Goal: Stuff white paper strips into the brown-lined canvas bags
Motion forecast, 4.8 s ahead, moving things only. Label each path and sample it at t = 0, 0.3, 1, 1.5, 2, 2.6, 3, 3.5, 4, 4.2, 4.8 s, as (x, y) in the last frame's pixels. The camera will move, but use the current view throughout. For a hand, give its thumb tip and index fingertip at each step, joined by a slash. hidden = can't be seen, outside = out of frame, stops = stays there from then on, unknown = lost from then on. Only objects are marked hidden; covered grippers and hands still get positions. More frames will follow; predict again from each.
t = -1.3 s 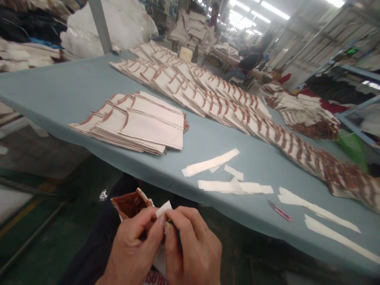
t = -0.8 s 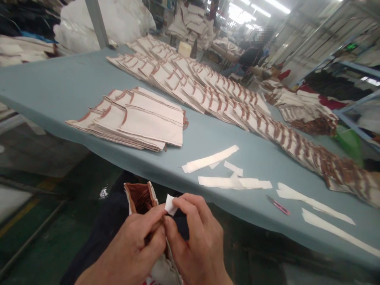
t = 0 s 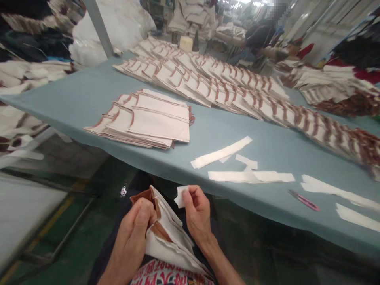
brown-lined canvas bag: (161, 231) (150, 236) (165, 211) (162, 212) (160, 219) (156, 228) (155, 223) (161, 226) (160, 221) (157, 216) (154, 215)
white paper strip: (181, 196) (167, 218) (213, 253) (181, 228) (178, 222) (169, 217) (166, 218) (170, 215) (168, 215) (167, 215) (169, 221)
left hand: (150, 200)/(151, 224) (144, 221)/(139, 250) (161, 224)/(167, 225) (166, 204)/(172, 224) (168, 205)/(173, 227) (162, 202)/(156, 231) (158, 196)/(166, 224) (165, 202)/(157, 227) (165, 211)/(168, 222) (166, 212)/(170, 217) (165, 216)/(171, 222)
right hand: (183, 192)/(181, 199) (167, 213)/(167, 223) (209, 226)/(207, 242) (183, 215)/(181, 228) (181, 209)/(179, 222) (176, 205)/(174, 215) (171, 204)/(171, 213) (172, 207)/(173, 215) (169, 203)/(173, 211) (169, 203)/(171, 212) (171, 211)/(173, 213)

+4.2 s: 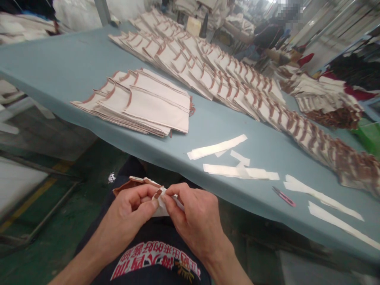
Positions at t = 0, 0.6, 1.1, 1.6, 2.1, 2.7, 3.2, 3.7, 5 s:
brown-lined canvas bag: (151, 202) (148, 200) (151, 211) (154, 225) (155, 219) (149, 216) (153, 223) (158, 227) (185, 242)
white paper strip: (162, 201) (163, 207) (169, 216) (168, 252) (159, 253) (152, 255) (148, 258) (154, 265) (167, 256)
left hand: (161, 198)/(163, 204) (159, 202)/(164, 208) (161, 212)/(166, 223) (158, 218)/(163, 230) (152, 221)/(151, 229) (140, 213)/(158, 220) (139, 214)/(156, 220) (146, 216)/(132, 240) (188, 215)/(153, 220)
right hand: (165, 189)/(166, 198) (166, 198)/(168, 200) (173, 191)/(172, 206) (167, 222)/(158, 203) (153, 220)/(175, 222) (161, 220)/(165, 227) (154, 219)/(160, 221) (171, 229)/(167, 240) (175, 221)/(188, 236)

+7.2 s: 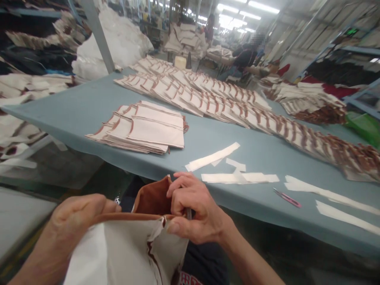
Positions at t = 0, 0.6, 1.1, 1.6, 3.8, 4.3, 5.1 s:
brown-lined canvas bag: (137, 241) (150, 245) (156, 246) (165, 244) (178, 234) (164, 238) (157, 241)
right hand: (165, 238)/(185, 223) (155, 228)/(175, 228) (174, 204)/(183, 216) (179, 201)/(185, 217) (176, 208)/(184, 214) (180, 217)/(183, 230) (154, 237)/(183, 234)

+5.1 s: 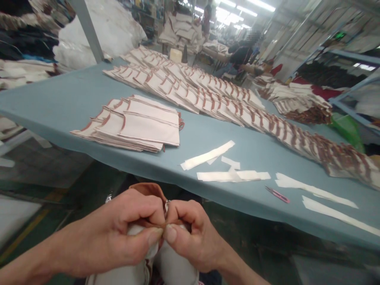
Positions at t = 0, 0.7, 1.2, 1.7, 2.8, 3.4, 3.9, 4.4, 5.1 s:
brown-lined canvas bag: (151, 249) (157, 253) (159, 240) (161, 231) (167, 237) (162, 233) (167, 245) (174, 253) (169, 255)
left hand: (151, 224)/(139, 241) (175, 220)/(136, 235) unknown
right hand: (148, 248)/(179, 239) (152, 258)/(182, 229) (196, 214)/(187, 218) (171, 233)/(179, 239) (172, 224)/(181, 221) (168, 216)/(174, 222) (169, 217)/(172, 223) (169, 217)/(176, 222) (150, 226)/(178, 222)

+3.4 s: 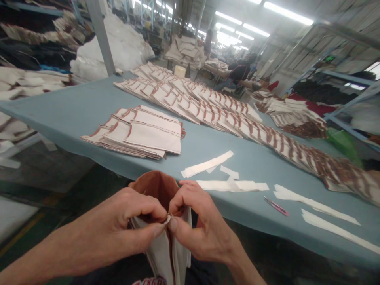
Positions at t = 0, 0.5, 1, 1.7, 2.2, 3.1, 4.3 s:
brown-lined canvas bag: (163, 234) (167, 246) (174, 254) (169, 255) (174, 250) (167, 250) (172, 250)
left hand: (156, 222)/(156, 241) (154, 216)/(160, 230) (158, 212)/(155, 233) (160, 217)/(157, 231) (167, 230)/(152, 243) (158, 221)/(151, 241) (169, 228)/(160, 249)
right hand: (170, 218)/(175, 223) (170, 219)/(173, 225) (170, 219)/(176, 225) (154, 225)/(178, 225) (169, 232)/(185, 236) (175, 216)/(176, 230) (178, 230)/(178, 243)

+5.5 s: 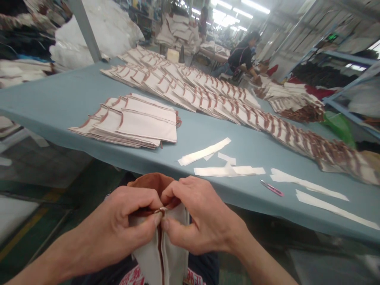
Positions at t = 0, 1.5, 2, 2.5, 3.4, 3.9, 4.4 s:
brown-lined canvas bag: (159, 236) (161, 237) (157, 237) (155, 239) (161, 212) (149, 235) (153, 220)
right hand: (166, 215)/(167, 212) (163, 213)/(167, 217) (170, 221)/(164, 229) (167, 217)/(161, 225) (163, 243)/(174, 258) (162, 240)/(180, 220) (174, 202)/(184, 205)

